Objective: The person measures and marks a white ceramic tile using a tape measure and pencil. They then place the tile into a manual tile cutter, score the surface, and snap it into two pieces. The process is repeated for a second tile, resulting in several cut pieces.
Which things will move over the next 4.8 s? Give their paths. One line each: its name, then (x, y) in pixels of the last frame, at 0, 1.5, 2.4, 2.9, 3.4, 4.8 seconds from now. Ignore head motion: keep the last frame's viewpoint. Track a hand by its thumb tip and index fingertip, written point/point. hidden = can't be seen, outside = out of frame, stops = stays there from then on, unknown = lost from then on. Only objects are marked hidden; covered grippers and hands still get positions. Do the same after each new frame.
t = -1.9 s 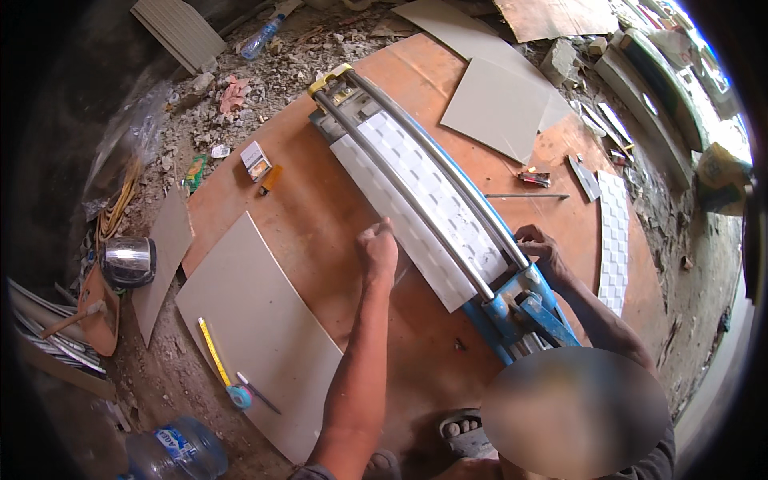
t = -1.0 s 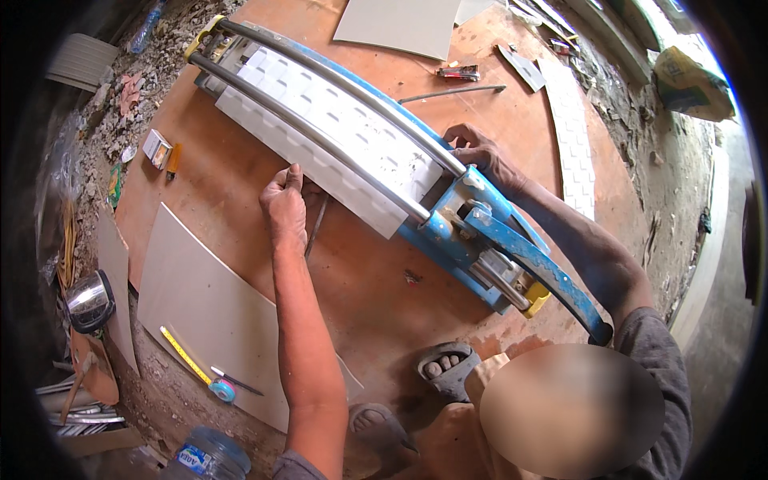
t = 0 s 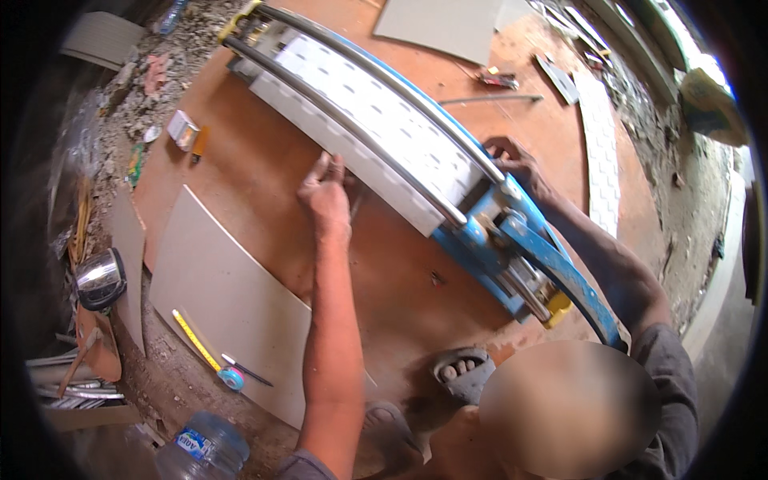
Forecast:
left hand: (343, 152)/(333, 152) (334, 152)/(327, 152) (338, 152)/(328, 152) (330, 154)/(327, 162) (356, 177)/(355, 187) (270, 99)/(260, 115)
right hand: (493, 182)/(480, 168) (488, 186)/(474, 163) (492, 183)/(477, 168) (493, 181)/(479, 168) (491, 165)/(476, 156) (482, 170)/(464, 161)

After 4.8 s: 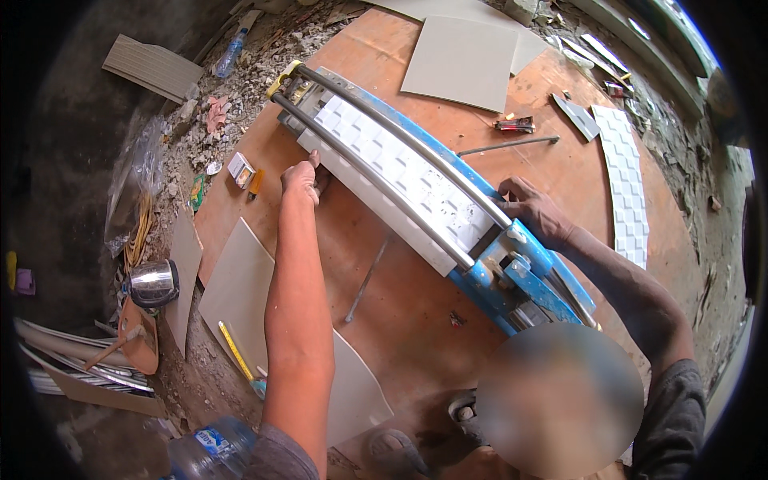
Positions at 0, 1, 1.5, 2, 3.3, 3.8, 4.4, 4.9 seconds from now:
blue tile cutter lever handle: (550, 302) (550, 302) (582, 323) (554, 292) (338, 115) (294, 85) (298, 78) (316, 81)
left hand: (319, 148)/(312, 161) (389, 242)/(391, 253) (443, 265)/(445, 272) (443, 263)/(446, 272) (446, 259)/(450, 269) (445, 244)/(449, 257) stops
right hand: (503, 215)/(486, 207) (554, 228)/(546, 202) (632, 410)/(629, 398) (614, 387)/(618, 361) (422, 164)/(448, 172) (346, 97)/(383, 105) (349, 94)/(379, 102) (371, 115)/(396, 123)

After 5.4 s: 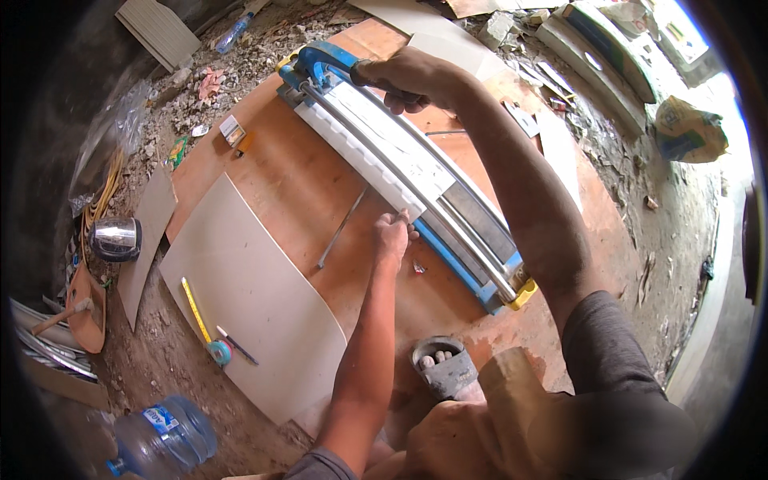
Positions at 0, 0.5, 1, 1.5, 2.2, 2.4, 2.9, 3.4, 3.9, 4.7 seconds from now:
white textured tile: (377, 150) (374, 169) (359, 182) (356, 182) (354, 184) (350, 184) (293, 217) (254, 287) (307, 264) (341, 243)
narrow white tile shard: hidden (395, 130) (400, 116) (397, 105) (531, 100) (577, 82) (576, 103) stops
left hand: (407, 208)/(409, 219) (392, 221)/(395, 230) (366, 241)/(367, 250) (366, 231)/(368, 237) (363, 239)/(361, 232) (364, 242)/(361, 231) (261, 284)/(267, 272) (171, 322)/(183, 313) (167, 262)/(174, 258) (281, 239)/(280, 213)
right hand: (375, 68)/(387, 92) (448, 165)/(438, 141) (461, 132)/(457, 115) (442, 125)/(442, 122) (551, 154)/(555, 146) (585, 120)/(608, 108) (389, 189)/(362, 171) (260, 238)/(265, 228) (311, 248)/(318, 248) (346, 215)/(348, 207)

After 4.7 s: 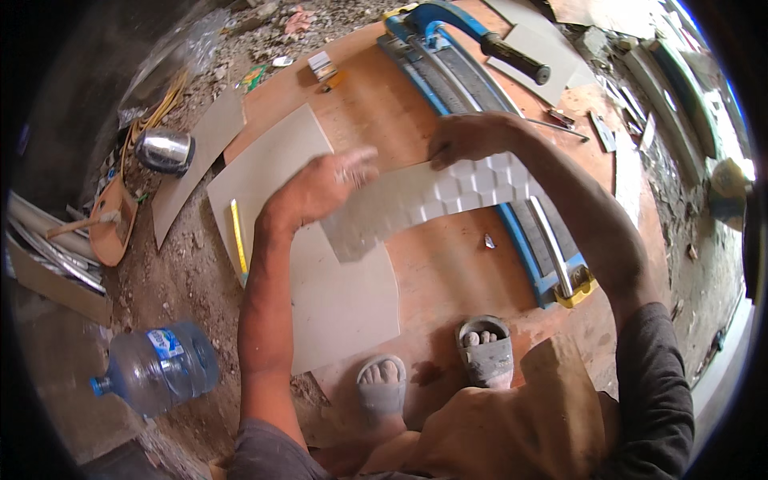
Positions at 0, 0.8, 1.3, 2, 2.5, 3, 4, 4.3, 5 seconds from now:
white textured tile: (422, 198) (349, 178) (426, 136) (470, 128) (479, 118) stops
blue tile cutter lever handle: (462, 18) (488, 50) (607, 255) (594, 257) stops
left hand: (369, 176)/(370, 152) (336, 190)/(345, 192) (409, 144)/(414, 148) (461, 138)/(462, 141) (470, 141)/(477, 136) (465, 140)/(472, 141) (462, 130)/(460, 140) (466, 129)/(461, 142) (461, 131)/(460, 142)
right hand: (436, 170)/(436, 165) (519, 97)/(528, 88) (625, 358)/(635, 332) (613, 229)/(608, 217) (557, 175)/(551, 176) (549, 175)/(544, 174) (543, 172)/(540, 172) stops

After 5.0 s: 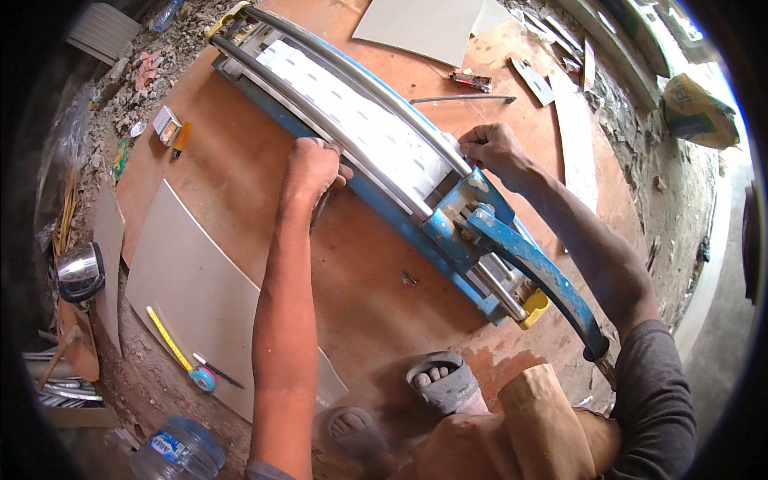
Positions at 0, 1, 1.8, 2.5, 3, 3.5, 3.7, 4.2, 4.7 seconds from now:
blue tile cutter lever handle: (547, 276) (547, 276) (547, 276) (547, 276) (547, 276) (547, 276) (547, 276) (543, 285) (527, 252)
left hand: (337, 144)/(342, 155) (390, 196)/(350, 170) (427, 214)/(367, 175) (431, 215)/(366, 175) (429, 213)/(366, 174) (430, 218)/(365, 178) (431, 213)/(362, 171) (424, 211)/(365, 171) (377, 200)/(360, 172)
right hand: (464, 149)/(459, 151) (464, 150)/(456, 147) (470, 155)/(462, 155) (469, 156)/(464, 155) (468, 156)/(463, 155) (468, 156)/(461, 155) (481, 157)/(474, 153) (604, 374)/(597, 370) (594, 350)/(594, 321)

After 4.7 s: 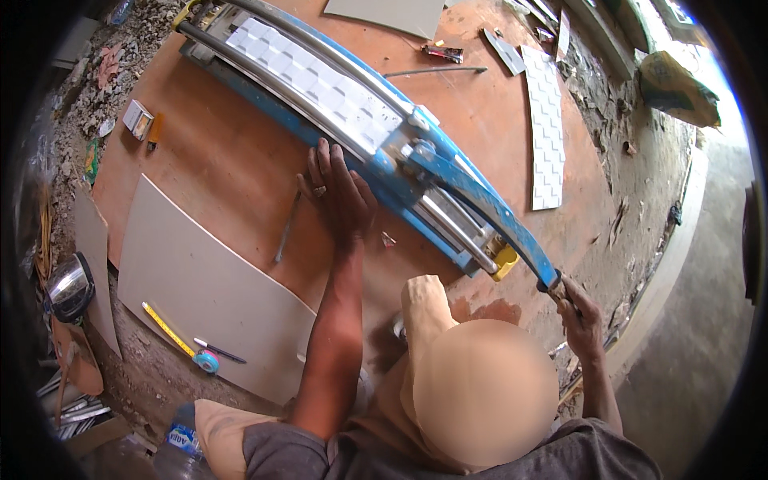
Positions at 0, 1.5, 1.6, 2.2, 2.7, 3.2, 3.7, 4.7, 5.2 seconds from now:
white textured tile: (314, 88) (333, 95) (333, 93) (335, 88) (330, 90) (317, 105) (304, 134) (268, 152) (250, 164)
flared white tile offcut: hidden hidden hidden hidden hidden (339, 84) (339, 84) (416, 95) (557, 53)
blue tile cutter lever handle: (497, 214) outside outside outside outside outside (237, 4) stops
left hand: (354, 170)/(336, 145) (399, 175)/(354, 146) (399, 176)/(355, 145) (405, 178)/(350, 139) (402, 173)/(348, 141) (399, 175)/(345, 142) (369, 194)/(311, 178) (298, 175)/(242, 160) (276, 191)/(229, 169)
right hand: (562, 302)/(561, 275) (305, 23)/(340, 43) (301, 18)/(339, 39) (292, 8)/(339, 32) (326, 35)/(332, 41) (309, 47)/(335, 43) (438, 125)/(436, 91) (477, 100)/(467, 100) (574, 109)/(571, 101)

